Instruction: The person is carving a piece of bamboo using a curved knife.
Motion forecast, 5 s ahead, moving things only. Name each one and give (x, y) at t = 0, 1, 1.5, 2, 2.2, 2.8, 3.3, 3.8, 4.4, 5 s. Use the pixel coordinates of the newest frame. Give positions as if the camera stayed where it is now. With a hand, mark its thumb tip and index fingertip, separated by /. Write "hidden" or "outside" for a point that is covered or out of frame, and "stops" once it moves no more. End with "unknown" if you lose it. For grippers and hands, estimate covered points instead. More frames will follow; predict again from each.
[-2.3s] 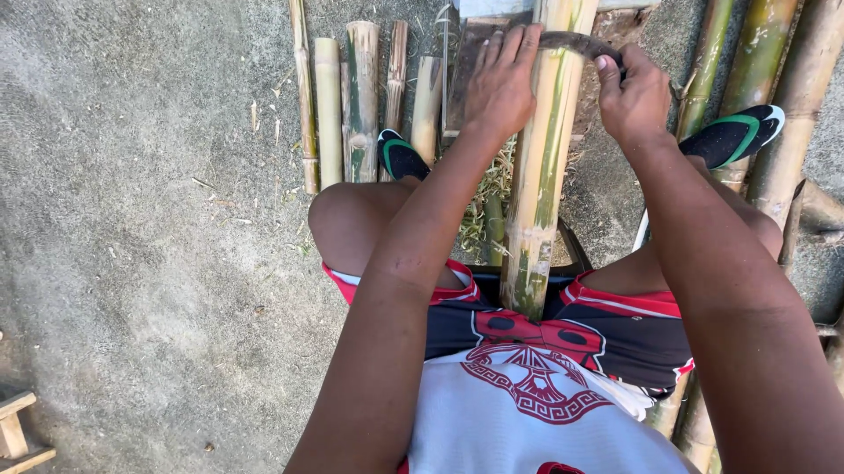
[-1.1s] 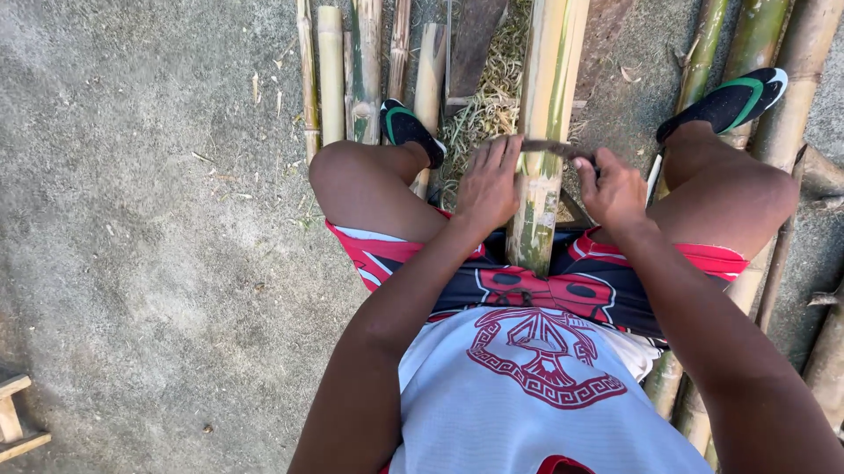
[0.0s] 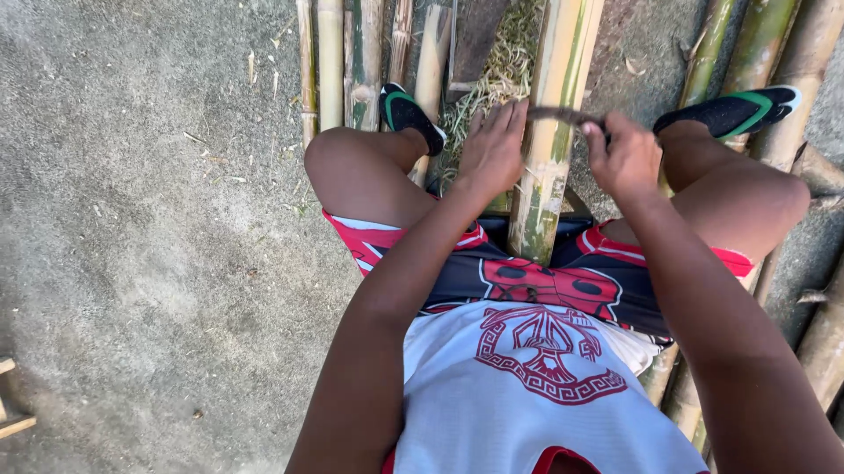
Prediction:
curved knife: (567, 116) outside outside (579, 70) (575, 105) (560, 216) (590, 13) (585, 26) (578, 122) (554, 217)
left hand: (511, 146)/(520, 94) outside (520, 12)/outside (518, 104)/(522, 50) (516, 139)/(519, 88) (514, 253)/(509, 203) (531, 36)/outside (520, 51)/(533, 2) (519, 146)/(529, 104) (510, 252)/(508, 205)
right hand: (588, 126)/(603, 138) outside outside/(613, 1) (596, 85)/(606, 95) (594, 119)/(607, 129) (577, 221)/(586, 223) (609, 30)/(616, 44) (603, 42)/(609, 59) (593, 137)/(603, 144) (571, 223)/(579, 224)

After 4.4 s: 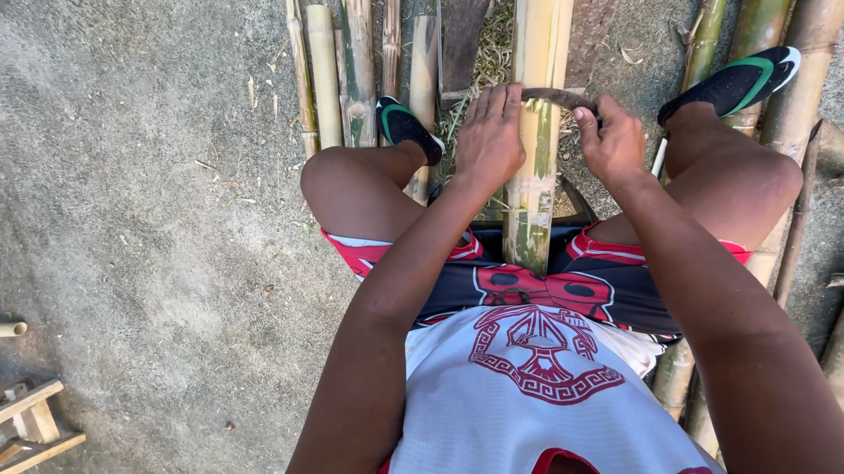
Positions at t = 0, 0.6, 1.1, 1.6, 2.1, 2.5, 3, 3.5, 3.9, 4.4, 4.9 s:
curved knife: (562, 97) (547, 194) (552, 134) (551, 138) outside outside (559, 6) (561, 140) (551, 141) (558, 46) (553, 175)
left hand: (505, 128)/(510, 85) (506, 233)/(499, 187) (501, 161)/(503, 117) (516, 180)/(497, 124) outside outside (497, 36)/outside (514, 165)/(511, 132) (522, 188)/(500, 135) (507, 82)/(503, 25) (510, 196)/(509, 162)
right hand: (579, 110)/(591, 116) (565, 199)/(574, 199) (570, 143)/(581, 147) (567, 142)/(579, 144) outside outside (576, 16)/(583, 25) (572, 152)/(580, 155) (569, 142)/(578, 148) (576, 57)/(591, 66) (568, 182)/(578, 183)

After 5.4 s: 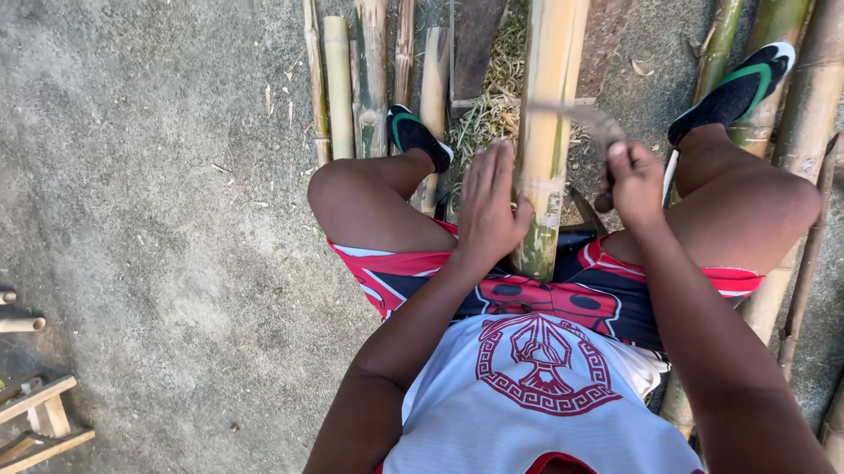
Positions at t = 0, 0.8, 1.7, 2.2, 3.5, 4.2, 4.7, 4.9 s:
curved knife: (593, 121) (570, 38) outside (560, 14) outside outside outside (556, 78)
thick, partly shaved bamboo pole: (546, 134) (536, 109) (531, 96) stops
left hand: (521, 200)/(507, 144) (560, 146)/(509, 114) outside (509, 57)/outside outside outside (505, 26)/outside (496, 104)/(504, 59)
right hand: (606, 152)/(601, 164) (597, 58)/(594, 79) outside (580, 22)/(591, 35) outside outside (585, 5)/(593, 25) (574, 91)/(584, 107)

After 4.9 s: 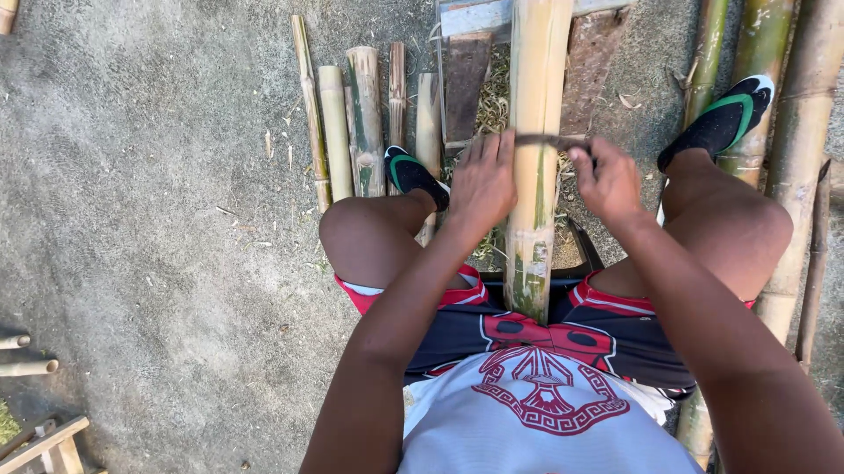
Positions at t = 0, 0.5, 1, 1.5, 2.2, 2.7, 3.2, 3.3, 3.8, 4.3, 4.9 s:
curved knife: (557, 141) (559, 139) (596, 16) (555, 84) (551, 223) (554, 97) (568, 2) (564, 4) (553, 54) (563, 178) (563, 134)
left hand: (499, 169)/(504, 127) (518, 181)/(505, 128) (506, 39)/(509, 14) (501, 109)/(508, 66) (512, 251)/(510, 211) (514, 137)/(506, 77) (502, 28)/outside (500, 33)/outside (505, 83)/(509, 35) (523, 200)/(525, 164) (522, 170)/(516, 119)
right hand: (575, 151)/(586, 164) (576, 145)/(589, 149) (583, 15)/(586, 14) (573, 96)/(584, 105) (569, 227)/(579, 228) (570, 106)/(571, 108) (571, 4)/(568, 9) (570, 6)/(568, 17) (568, 67)/(574, 75) (576, 187)/(579, 188) (577, 139)/(581, 143)

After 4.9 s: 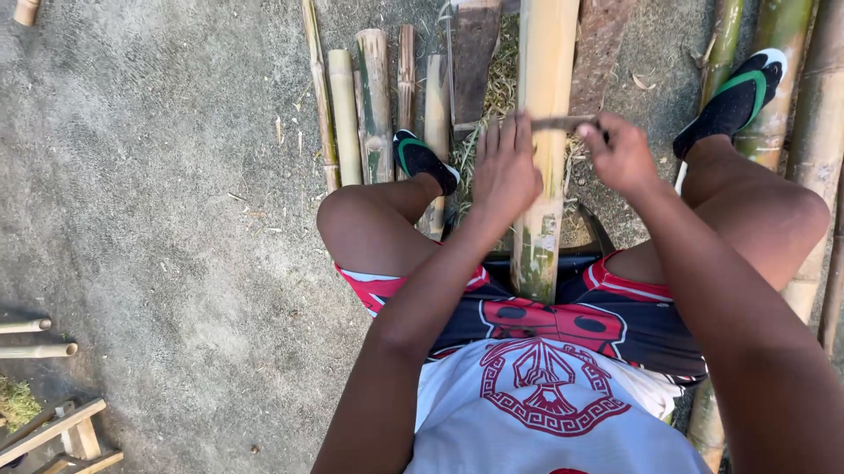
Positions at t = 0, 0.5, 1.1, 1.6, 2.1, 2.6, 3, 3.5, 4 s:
curved knife: (567, 122) (561, 6) (561, 70) (554, 210) (571, 63) (561, 101) (564, 200) (613, 114) (569, 84)
left hand: (525, 161)/(518, 108) (509, 41)/outside (517, 97)/(520, 54) (517, 235)/(515, 193) (518, 93)/(526, 41) (511, 130)/(519, 85) (520, 228)/(524, 189) (567, 242)/(514, 190) (567, 235)/(522, 185)
right hand: (582, 127)/(587, 132) (575, 17)/(581, 19) (577, 82)/(582, 91) (572, 211)/(577, 213) (585, 77)/(588, 85) (576, 110)/(587, 114) (580, 205)/(591, 208) (625, 153)/(617, 170) (598, 99)/(597, 117)

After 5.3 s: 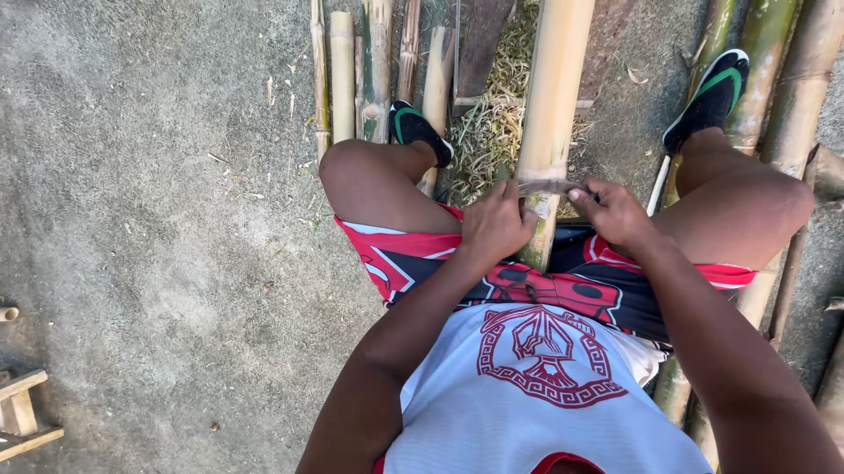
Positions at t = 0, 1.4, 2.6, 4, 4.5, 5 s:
curved knife: (557, 186) (567, 158) (581, 87) (571, 151) (632, 82) (591, 24)
thick, partly shaved bamboo pole: (549, 129) (549, 129) (549, 129) (549, 129) (555, 120) (550, 108)
left hand: (527, 206)/(512, 171) (528, 197)/(517, 146) (537, 107)/(540, 62) (537, 189)/(528, 143) (574, 204)/(513, 147) (558, 187)/(549, 149)
right hand: (573, 188)/(581, 199) (583, 167)/(591, 178) (592, 103)/(594, 113) (588, 160)/(588, 161) (638, 120)/(625, 136) (620, 47)/(609, 70)

